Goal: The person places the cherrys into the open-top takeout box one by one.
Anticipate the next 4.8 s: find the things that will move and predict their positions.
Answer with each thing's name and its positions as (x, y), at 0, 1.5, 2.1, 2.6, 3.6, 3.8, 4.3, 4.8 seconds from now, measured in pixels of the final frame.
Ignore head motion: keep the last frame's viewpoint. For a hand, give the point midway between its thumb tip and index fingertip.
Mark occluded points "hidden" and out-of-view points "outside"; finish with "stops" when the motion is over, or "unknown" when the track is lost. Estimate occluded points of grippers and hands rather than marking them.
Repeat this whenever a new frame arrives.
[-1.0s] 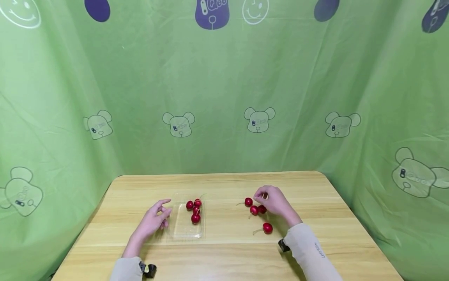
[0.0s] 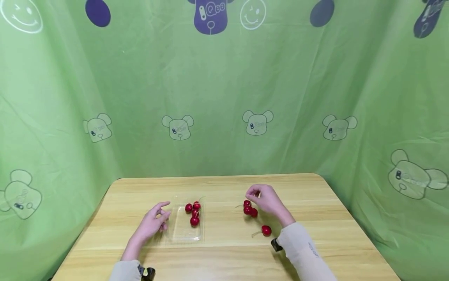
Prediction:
red cherry: (248, 210) (221, 205) (210, 208) (200, 207) (191, 207) (191, 207) (189, 209) (187, 212)
right hand: (257, 196) (232, 191) (224, 194) (216, 194) (210, 198) (209, 198) (207, 201) (205, 204)

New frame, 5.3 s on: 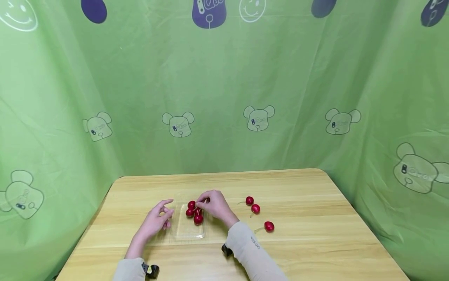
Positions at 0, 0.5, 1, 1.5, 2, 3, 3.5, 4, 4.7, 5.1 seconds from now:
red cherry: (269, 226) (269, 226) (269, 226) (269, 226) (269, 226) hidden hidden (266, 229) (253, 225) (246, 222)
right hand: (208, 203) (209, 204) (211, 203) (225, 201) (246, 206) (265, 228) (265, 228) (264, 221) (260, 214) (256, 212)

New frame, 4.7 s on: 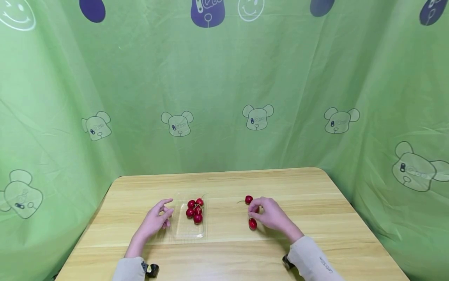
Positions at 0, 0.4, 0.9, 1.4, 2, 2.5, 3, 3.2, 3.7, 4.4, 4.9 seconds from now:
red cherry: (253, 224) (245, 221) (238, 216) (232, 213) (218, 209) (211, 207) (206, 208) (203, 209) (198, 212) (190, 213) (190, 214)
right hand: (259, 213) (255, 211) (251, 207) (245, 206) (234, 205) (227, 203) (221, 204) (219, 205) (213, 208) (206, 210) (205, 211)

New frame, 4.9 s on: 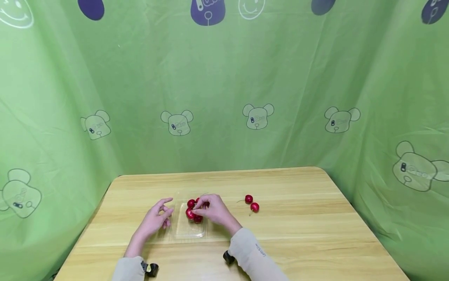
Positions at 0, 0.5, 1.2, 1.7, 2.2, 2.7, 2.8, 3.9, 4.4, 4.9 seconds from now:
right hand: (205, 211) (204, 214) (204, 216) (207, 212) (219, 205) (235, 201) (238, 200) (247, 200) stops

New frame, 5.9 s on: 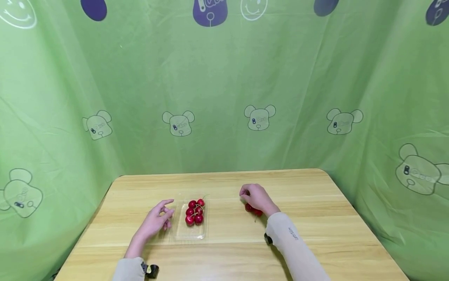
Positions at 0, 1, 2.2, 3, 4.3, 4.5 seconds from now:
red cherry: (249, 207) (240, 202) (235, 199) (219, 198) (190, 201) (190, 201)
right hand: (251, 195) (250, 191) (247, 189) (233, 186) (208, 192) (206, 193)

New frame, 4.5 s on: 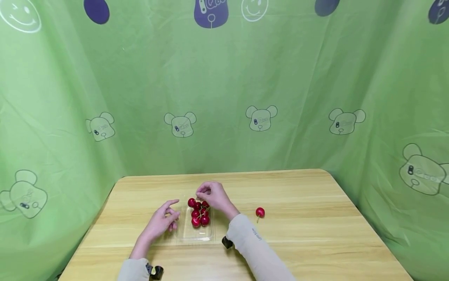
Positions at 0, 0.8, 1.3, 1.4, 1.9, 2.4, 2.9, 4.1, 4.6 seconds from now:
right hand: (208, 193) (206, 198) (205, 200) (205, 200) (205, 200) (213, 196) (224, 197) (266, 214) (267, 220)

